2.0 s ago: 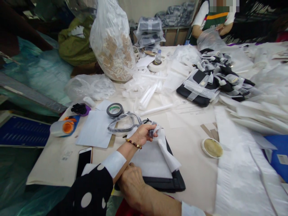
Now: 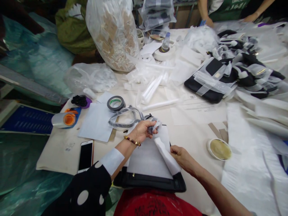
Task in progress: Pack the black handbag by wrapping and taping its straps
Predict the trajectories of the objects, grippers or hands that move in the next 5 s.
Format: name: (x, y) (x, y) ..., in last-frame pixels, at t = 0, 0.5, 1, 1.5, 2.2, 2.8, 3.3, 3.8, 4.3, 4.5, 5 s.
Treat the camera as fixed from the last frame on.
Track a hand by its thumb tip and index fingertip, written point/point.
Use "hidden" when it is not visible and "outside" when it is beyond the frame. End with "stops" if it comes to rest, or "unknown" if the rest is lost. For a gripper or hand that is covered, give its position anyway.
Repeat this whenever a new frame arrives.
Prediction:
black handbag: (150, 163) (150, 163) (150, 163) (150, 164) (150, 164) (149, 173) (144, 174) (144, 166) (143, 163) (143, 163) (142, 167)
plastic-wrapped handbag strap: (152, 128) (152, 128) (153, 129) (152, 130) (153, 131) (154, 141) (159, 144) (156, 144) (155, 141) (156, 140) (156, 144)
white foam wrapping sheet: (154, 155) (154, 154) (155, 154) (154, 155) (155, 155) (155, 160) (149, 162) (146, 155) (144, 153) (143, 152) (145, 155)
left hand: (156, 123)/(156, 125) (157, 124)/(156, 126) (157, 124)/(157, 126) (157, 124)/(157, 127) (157, 125)/(158, 128) (158, 142)/(157, 146) (159, 154)/(157, 157) (155, 159)/(156, 158) (155, 155)/(157, 152) (156, 153)/(158, 153) (155, 153)/(156, 156)
right hand: (168, 153)/(173, 157) (171, 152)/(175, 154) (172, 154)/(176, 155) (173, 155)/(176, 156) (172, 155)/(176, 156) (173, 168)/(168, 164) (175, 158)/(169, 152) (160, 152)/(159, 153) (159, 148)/(159, 152) (161, 149)/(158, 151) (175, 156)/(166, 153)

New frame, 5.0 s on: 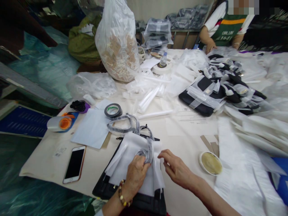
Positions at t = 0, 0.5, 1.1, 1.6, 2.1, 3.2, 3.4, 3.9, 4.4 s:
plastic-wrapped handbag strap: (148, 153) (146, 153) (148, 153) (148, 153) (149, 154) (149, 159) stops
left hand: (146, 163)/(146, 165) (145, 164)/(147, 166) (146, 164)/(147, 167) (146, 165)/(147, 167) (147, 167)/(150, 170) (146, 176)/(149, 182) (148, 178)/(152, 182) (157, 178)/(156, 179) (155, 173)/(154, 174)
right hand: (165, 166)/(156, 163) (159, 178)/(159, 177) (161, 187)/(158, 178) (157, 183)/(161, 181) (155, 186)/(159, 179) (158, 177)/(157, 170) (157, 175)/(156, 170) stops

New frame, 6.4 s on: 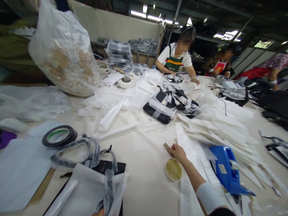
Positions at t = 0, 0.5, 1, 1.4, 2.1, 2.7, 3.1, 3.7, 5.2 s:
brown cardboard strip: (168, 149) (176, 144) (157, 165) (138, 212) (152, 186) (152, 188) (150, 189) (145, 197) outside
right hand: (170, 150)/(173, 150) (175, 142)/(174, 144) (156, 161)/(156, 166) (132, 210)/(139, 214) (172, 172)/(174, 167) (154, 191)/(155, 189) (152, 191)/(155, 197) (144, 198)/(148, 207) outside

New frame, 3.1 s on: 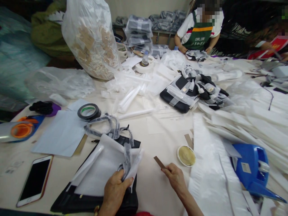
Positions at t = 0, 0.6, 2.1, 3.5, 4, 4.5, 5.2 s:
brown cardboard strip: (162, 167) (158, 171) (138, 181) (137, 179) (129, 176) (121, 173) (122, 174)
left hand: (129, 178)/(129, 178) (130, 178)/(129, 179) (130, 180)/(130, 181) (130, 183)/(129, 175) (131, 183)/(124, 168) (131, 182)/(121, 166) (131, 181)/(123, 172)
right hand: (164, 168)/(166, 174) (157, 171)/(160, 179) (140, 179)/(139, 184) (135, 177)/(133, 183) (133, 175)/(132, 182) stops

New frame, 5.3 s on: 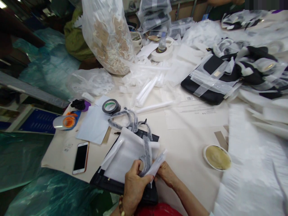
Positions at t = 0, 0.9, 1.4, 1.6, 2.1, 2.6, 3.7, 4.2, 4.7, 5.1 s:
left hand: (149, 175)/(144, 168) (150, 175)/(148, 166) (149, 174)/(148, 167) (148, 174)/(147, 167) (148, 172)/(148, 174) (148, 176)/(148, 168) (148, 175)/(149, 165) (149, 174)/(149, 166) (147, 174)/(149, 166) (149, 173)/(150, 168)
right hand: (149, 168)/(151, 174) (153, 171)/(152, 170) (156, 176)/(152, 174) (155, 173)/(152, 172) (152, 170)/(154, 172) (152, 170)/(155, 174) (152, 175)/(149, 174) (155, 175)/(152, 176) (151, 172)/(152, 174) (151, 172)/(150, 173)

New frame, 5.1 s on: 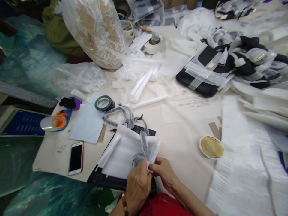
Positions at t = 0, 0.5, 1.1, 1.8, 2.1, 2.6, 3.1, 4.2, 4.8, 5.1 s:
left hand: (147, 168)/(148, 163) (141, 167)/(141, 162) (139, 166)/(142, 165) (144, 164)/(146, 167) (148, 164)/(149, 167) (151, 165)/(149, 169) (150, 165)/(148, 165) stops
right hand: (149, 167)/(148, 167) (149, 166)/(148, 166) (148, 166)/(147, 165) (148, 166)/(148, 166) (148, 166)/(148, 166) (150, 168)/(149, 166) (156, 174)/(149, 166) (156, 163)/(147, 163) (152, 167)/(147, 167) (155, 163)/(151, 166)

